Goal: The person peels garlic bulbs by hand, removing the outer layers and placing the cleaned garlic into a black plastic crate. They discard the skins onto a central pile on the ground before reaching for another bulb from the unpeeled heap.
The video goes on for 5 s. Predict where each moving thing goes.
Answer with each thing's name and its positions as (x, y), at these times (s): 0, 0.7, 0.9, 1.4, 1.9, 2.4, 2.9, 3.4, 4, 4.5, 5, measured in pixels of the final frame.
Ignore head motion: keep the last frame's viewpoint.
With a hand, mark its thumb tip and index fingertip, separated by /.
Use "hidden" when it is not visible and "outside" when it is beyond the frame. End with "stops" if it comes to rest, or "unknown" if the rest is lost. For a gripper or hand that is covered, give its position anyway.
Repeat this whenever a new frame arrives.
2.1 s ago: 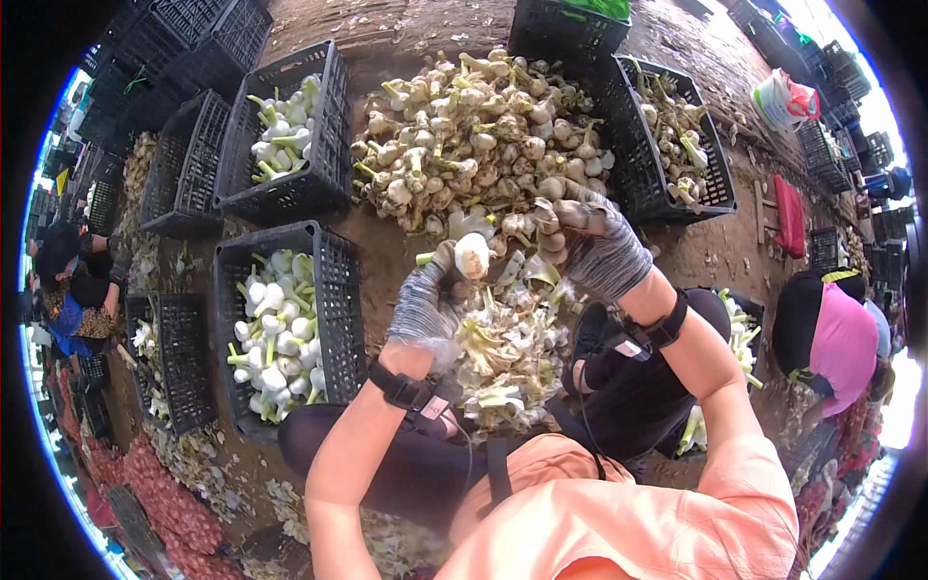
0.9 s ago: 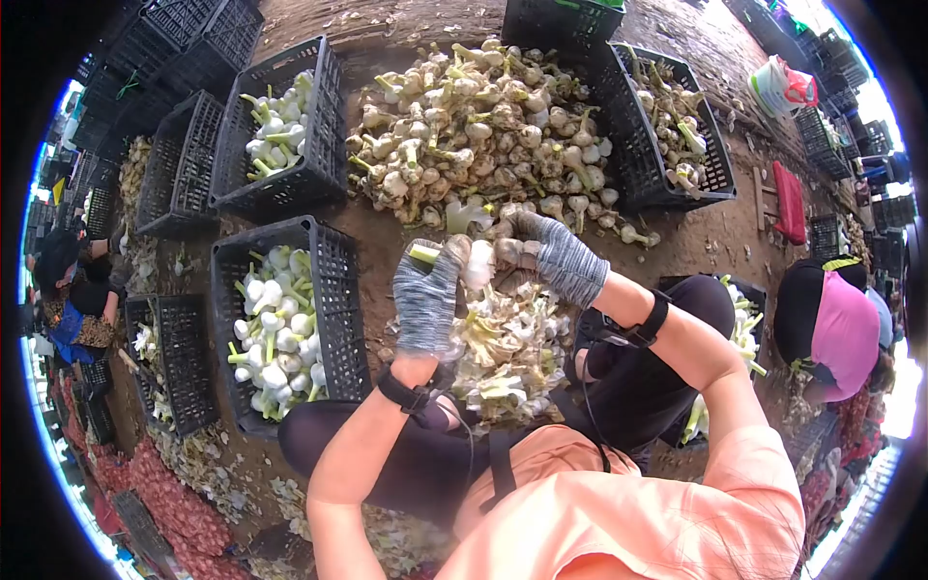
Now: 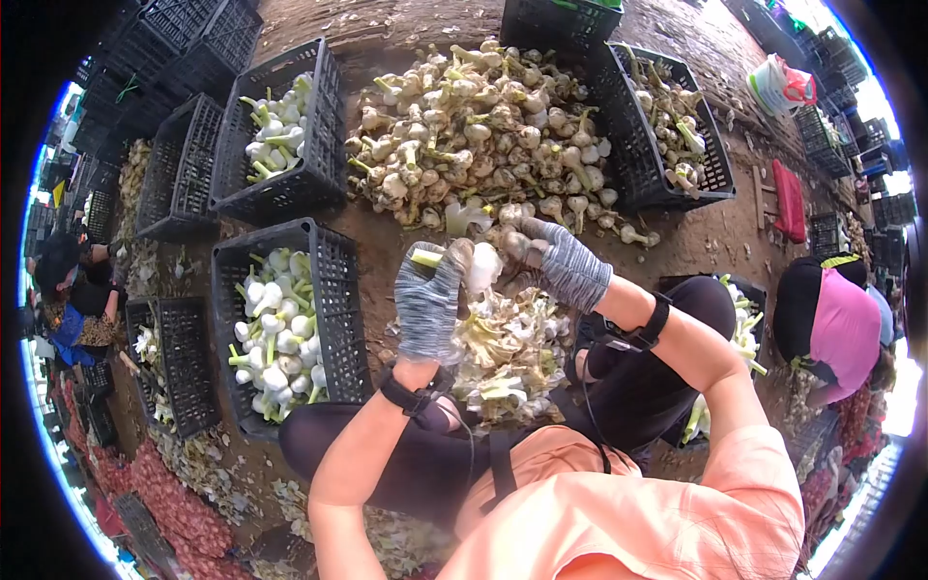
garlic bulb with green stem: (483, 265) (490, 269) (487, 267) (493, 271) (502, 270) (310, 337) hidden hidden hidden hidden hidden
garlic bulb with green stem: hidden hidden hidden hidden hidden hidden hidden (451, 170) (475, 243) (491, 248) (482, 236)
left hand: (464, 248)/(455, 263) (476, 261)/(466, 265) (473, 256)/(462, 261) (480, 265)/(469, 269) (490, 276)/(475, 267) (320, 344)/(310, 323) (385, 307)/(364, 276) (422, 270)/(383, 226) (496, 278)/(463, 213) (498, 280)/(485, 223) (506, 272)/(468, 206)
right hand: (504, 246)/(497, 243) (501, 254)/(498, 234) (512, 246)/(502, 238) (514, 252)/(504, 240) (526, 245)/(524, 235) (524, 262)/(512, 252) (451, 153)/(449, 143) (457, 152)/(462, 152) (494, 218)/(484, 205) (511, 232)/(502, 217) (509, 218)/(499, 215)

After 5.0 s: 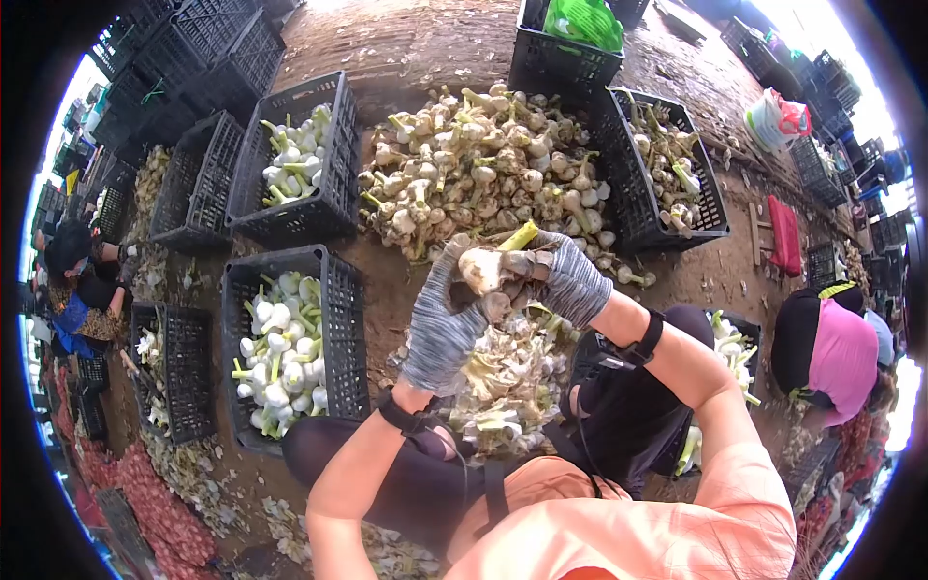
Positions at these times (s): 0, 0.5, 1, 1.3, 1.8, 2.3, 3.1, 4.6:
garlic bulb with green stem: (483, 270) (459, 284) (482, 286) (476, 274) (495, 278) (491, 283) (481, 285) hidden
left hand: (503, 301)/(472, 242) (444, 243)/(469, 259) (462, 267)/(469, 256) (455, 257)/(477, 257) (477, 288)/(476, 270) (477, 290)/(473, 270) (451, 292)/(447, 268) (468, 295)/(429, 254)
right hand: (508, 254)/(499, 252) (497, 305)/(488, 291) (505, 298)/(494, 283) (515, 297)/(508, 277) (553, 232)/(534, 255) (518, 264)/(517, 262) (515, 338)/(503, 331) (494, 220)/(493, 220)

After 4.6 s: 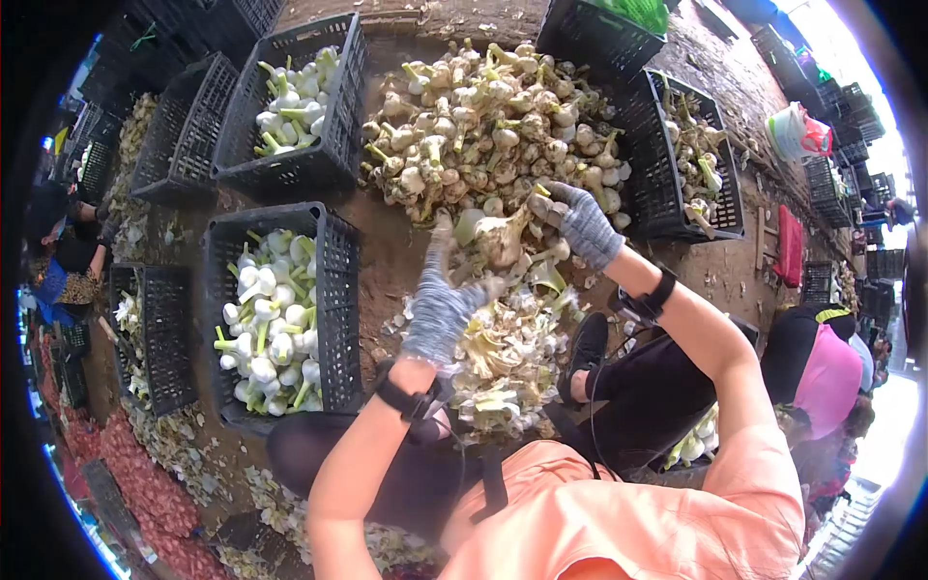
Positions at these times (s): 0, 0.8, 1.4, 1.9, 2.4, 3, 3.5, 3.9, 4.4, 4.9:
garlic bulb with green stem: (499, 239) (513, 265) (519, 251) (519, 270) (530, 300) (422, 228) hidden hidden hidden hidden
left hand: (500, 282)/(454, 228) (492, 272)/(514, 248) (527, 290)/(516, 244) (511, 279)/(508, 264) (496, 281)/(502, 273) (382, 230)/(393, 230) (387, 193)/(402, 186) (438, 228)/(432, 216) (535, 288)/(505, 227) (476, 239)/(492, 220)
right hand: (533, 198)/(528, 196) (553, 262)/(541, 241) (549, 278)/(546, 259) (565, 267)/(552, 248) (516, 287)/(506, 270) (539, 349)/(538, 333) (526, 239)/(528, 243) (513, 235)/(525, 242) (539, 245)/(533, 248) (544, 293)/(538, 274)

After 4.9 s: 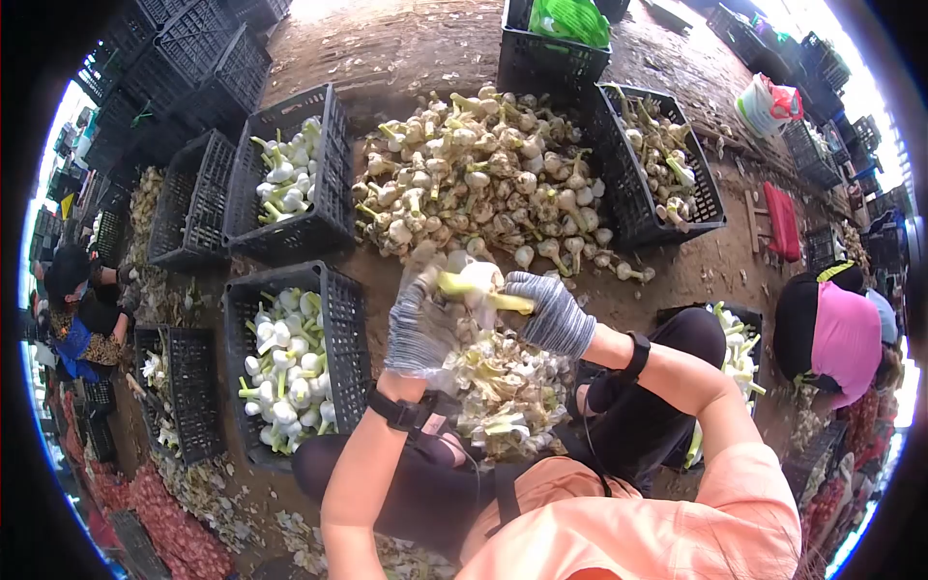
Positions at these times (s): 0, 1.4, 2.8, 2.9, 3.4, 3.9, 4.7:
garlic bulb with green stem: (478, 283) (402, 274) hidden hidden hidden hidden hidden
garlic bulb with green stem: (550, 248) (550, 248) (479, 281) (483, 289) (462, 299) (462, 313) (502, 297)
left hand: (432, 271)/(447, 254) (370, 271)/(388, 277) (514, 311)/(483, 269) (511, 316)/(484, 271) (456, 295)/(462, 276) (447, 278)/(488, 309) (484, 314)/(482, 296)
right hand: (501, 309)/(492, 292) (523, 387)/(515, 363) (507, 264)/(503, 268) (511, 271)/(506, 271) (502, 294)/(495, 286) (504, 319)/(493, 310) (526, 269)/(516, 280)

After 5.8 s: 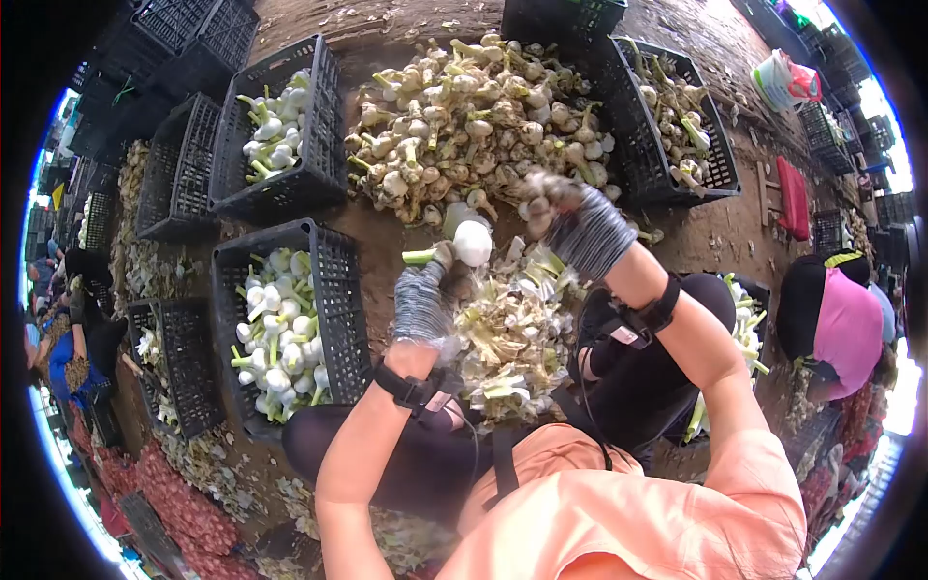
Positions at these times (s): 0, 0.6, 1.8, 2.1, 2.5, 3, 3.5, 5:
garlic bulb with thick green stem: hidden hidden (493, 263) (494, 264) (481, 248) (476, 228) (496, 254) (476, 239)
left hand: (443, 246)/(449, 247) (245, 179)/(267, 157) (513, 288)/(476, 236) (519, 298)/(479, 243) (486, 275)/(472, 232) (455, 251)/(456, 219) (485, 283)/(484, 261) (440, 250)/(447, 240)
right hand: (543, 189)/(532, 185) (566, 198)/(568, 192) (506, 243)/(507, 230) (516, 241)/(507, 225) (520, 241)/(510, 229) (511, 269)/(498, 253) (558, 201)/(542, 200) (543, 271)/(543, 261)

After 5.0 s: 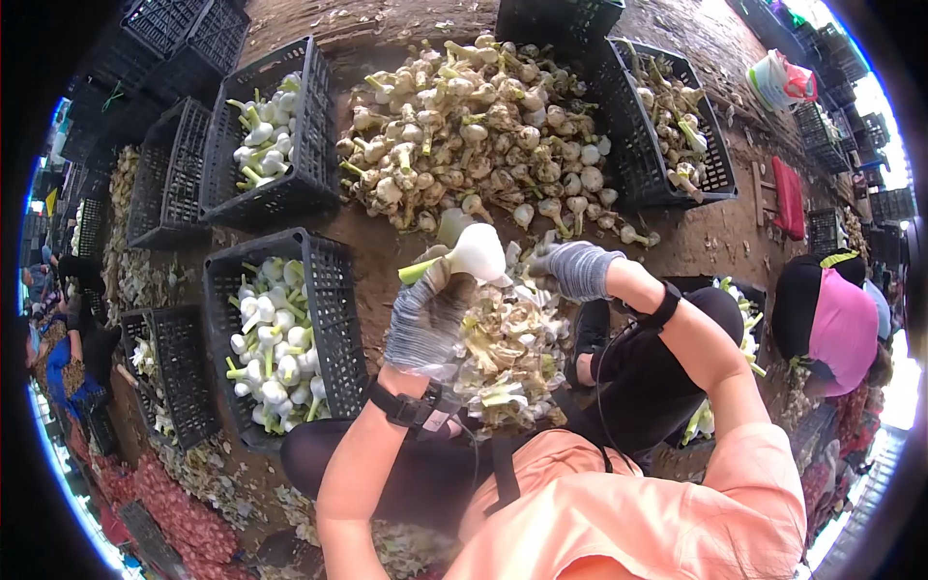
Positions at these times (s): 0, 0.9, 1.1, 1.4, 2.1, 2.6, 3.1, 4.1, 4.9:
large garlic bulb with green stem: (592, 180) (592, 180) (592, 180) (592, 180) (592, 180) (555, 188) (486, 265) (474, 242) (469, 242)
left hand: (439, 265)/(445, 255) (446, 260)/(457, 265) (439, 259)/(452, 262) (435, 256)/(448, 260) (281, 186)/(312, 164) (458, 242)/(451, 233) (515, 292)/(473, 235) (443, 251)/(452, 223) (423, 244)/(440, 232)
right hand: (542, 281)/(541, 271) (497, 261)/(503, 237) (505, 251)/(501, 244) (509, 259)/(510, 241) (594, 196)/(603, 193) (560, 194)/(568, 176) (508, 239)/(500, 233) (508, 276)/(496, 256) (543, 280)/(517, 276)

